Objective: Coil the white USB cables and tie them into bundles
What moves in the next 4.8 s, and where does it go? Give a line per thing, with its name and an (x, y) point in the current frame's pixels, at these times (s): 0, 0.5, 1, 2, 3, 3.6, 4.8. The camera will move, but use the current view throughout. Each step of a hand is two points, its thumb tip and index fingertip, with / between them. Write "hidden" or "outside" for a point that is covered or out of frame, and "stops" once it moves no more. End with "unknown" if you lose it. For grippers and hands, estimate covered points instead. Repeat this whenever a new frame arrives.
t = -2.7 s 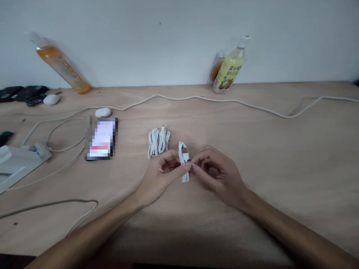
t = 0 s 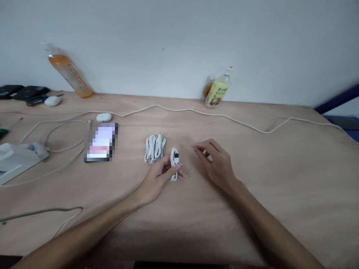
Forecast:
white USB cable: (174, 163) (173, 163) (172, 162) (175, 164) (167, 164) stops
white twist tie: (179, 165) (178, 165) (177, 164) (180, 168) (172, 168) stops
right hand: (196, 149)/(190, 150) (192, 150)/(192, 154) (196, 152)/(195, 156) (197, 153)/(197, 157) (185, 165)/(182, 169) (194, 126)/(193, 129) (188, 127)/(188, 129)

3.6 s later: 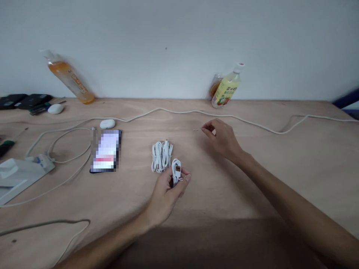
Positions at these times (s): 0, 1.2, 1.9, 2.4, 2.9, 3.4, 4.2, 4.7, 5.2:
white USB cable: (176, 173) (177, 173) (177, 173) (177, 174) (180, 175) (182, 179) (180, 177) (173, 173) (177, 174)
white twist tie: (181, 179) (181, 180) (182, 180) (181, 179) (186, 177) (187, 180) (193, 168) (185, 186) (183, 191)
left hand: (193, 175)/(188, 178) (192, 175)/(188, 178) (192, 175)/(188, 179) (193, 177)/(188, 177) (184, 174)/(193, 169) (187, 171)/(194, 180) (196, 181)/(194, 171) (194, 174)/(183, 188) (198, 180)/(187, 192)
right hand: (203, 129)/(202, 132) (196, 130)/(196, 132) (195, 130)/(196, 131) (199, 126)/(199, 128) (190, 174)/(188, 176) (191, 180)/(184, 182) (196, 168)/(197, 173) (195, 179)/(195, 186) (194, 184)/(190, 186)

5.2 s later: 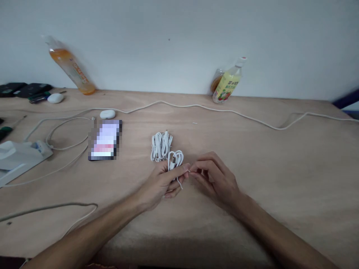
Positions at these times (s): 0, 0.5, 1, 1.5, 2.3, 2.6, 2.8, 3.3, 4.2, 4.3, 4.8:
white USB cable: (175, 161) (176, 164) (174, 163) (173, 164) (174, 166) (175, 168) (175, 169) (172, 167) (174, 167) stops
white twist tie: (181, 178) (184, 176) (183, 174) (182, 170) (183, 170) (184, 170) (184, 170) (183, 168) (185, 171) (185, 171) (185, 174)
left hand: (196, 166)/(184, 179) (198, 170)/(180, 182) (192, 162)/(177, 177) (184, 161)/(175, 176) (184, 163)/(175, 177) (185, 165)/(173, 181) (185, 166)/(174, 181) (183, 163)/(175, 178) (187, 165)/(178, 180) (187, 165)/(179, 181) (191, 162)/(183, 181)
right hand: (192, 172)/(188, 173) (199, 177)/(184, 173) (195, 170)/(190, 171) (191, 164)/(187, 170) (188, 166)/(190, 175) (190, 167)/(192, 175) (191, 168)/(192, 176) (191, 167)/(191, 170) (191, 166)/(190, 170) (191, 166)/(188, 169) (194, 168)/(190, 170)

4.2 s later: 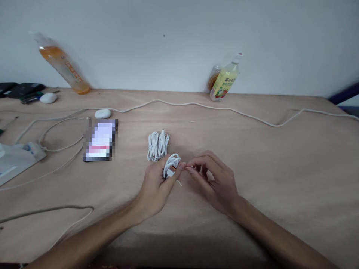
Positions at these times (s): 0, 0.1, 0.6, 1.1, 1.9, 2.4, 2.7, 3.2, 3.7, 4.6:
white USB cable: (171, 167) (171, 167) (171, 164) (169, 163) (169, 163) (169, 163) (169, 163) (168, 162) (164, 164) (162, 159)
white twist tie: (182, 170) (182, 170) (182, 173) (185, 166) (185, 168) (184, 169) (184, 168) (183, 168) (186, 164) (179, 161)
left hand: (183, 164)/(175, 180) (184, 164)/(176, 181) (187, 162)/(180, 181) (185, 157)/(183, 175) (193, 163)/(184, 176) (192, 161)/(185, 175) (192, 161)/(184, 175) (190, 161)/(184, 173) (185, 161)/(181, 176) (184, 154)/(178, 167)
right hand: (188, 166)/(187, 170) (188, 166)/(185, 169) (191, 168)/(187, 170) (197, 160)/(193, 164) (192, 164)/(187, 167) (193, 166)/(184, 166) (193, 165)/(184, 164) (192, 165)/(183, 165) (183, 174)/(181, 177) (188, 172)/(180, 174)

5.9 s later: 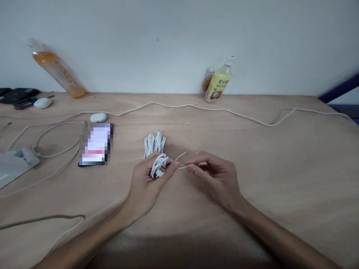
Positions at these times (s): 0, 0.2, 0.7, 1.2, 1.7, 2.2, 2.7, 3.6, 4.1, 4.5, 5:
white USB cable: (159, 167) (160, 167) (161, 168) (163, 169) (165, 171) (163, 169) (162, 169) (173, 165) (176, 176) (178, 178) (177, 171)
white twist tie: (177, 161) (178, 162) (179, 164) (182, 165) (183, 168) (182, 166) (182, 165) (190, 161) (189, 160) hidden hidden
left hand: (175, 164)/(174, 172) (177, 164)/(177, 172) (179, 165)/(180, 173) (182, 168)/(181, 176) (184, 169)/(182, 177) (181, 167)/(181, 174) (181, 167)/(179, 174) (183, 165)/(183, 163) (181, 165)/(189, 162) (177, 164)/(195, 168) (178, 160)/(187, 165)
right hand: (185, 165)/(185, 167) (186, 163)/(186, 164) (185, 161)/(185, 168) (187, 160)/(187, 166) (190, 158)/(190, 168) (190, 158)/(189, 166) (188, 161)/(188, 163) (200, 147)/(199, 157) (190, 165)/(185, 162) (183, 177)/(184, 167) (183, 170)/(185, 163)

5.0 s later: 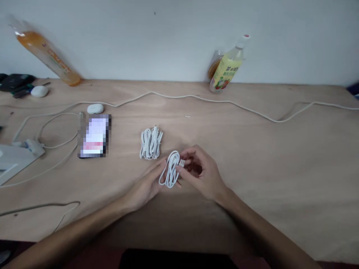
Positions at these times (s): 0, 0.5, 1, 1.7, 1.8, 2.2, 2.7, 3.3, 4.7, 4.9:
white USB cable: (171, 169) (176, 167) (178, 168) (172, 167) (172, 168) (177, 170) (180, 170) (180, 168) (177, 178) (177, 178)
left hand: (171, 160)/(181, 163) (176, 162)/(183, 161) (179, 167)/(177, 168) (178, 165)/(170, 158) (176, 164)/(170, 160) (172, 160)/(168, 162) (171, 161)/(174, 161) (180, 168)/(170, 161) (183, 171)/(176, 166) (183, 173)/(175, 165)
right hand: (177, 168)/(180, 160) (178, 164)/(184, 163) (182, 161)/(186, 163) (174, 174)/(173, 180) (173, 175)/(174, 181) (181, 162)/(178, 170) (192, 154)/(197, 169) (189, 158)/(177, 168) (180, 169)/(171, 175) (180, 169)/(170, 173)

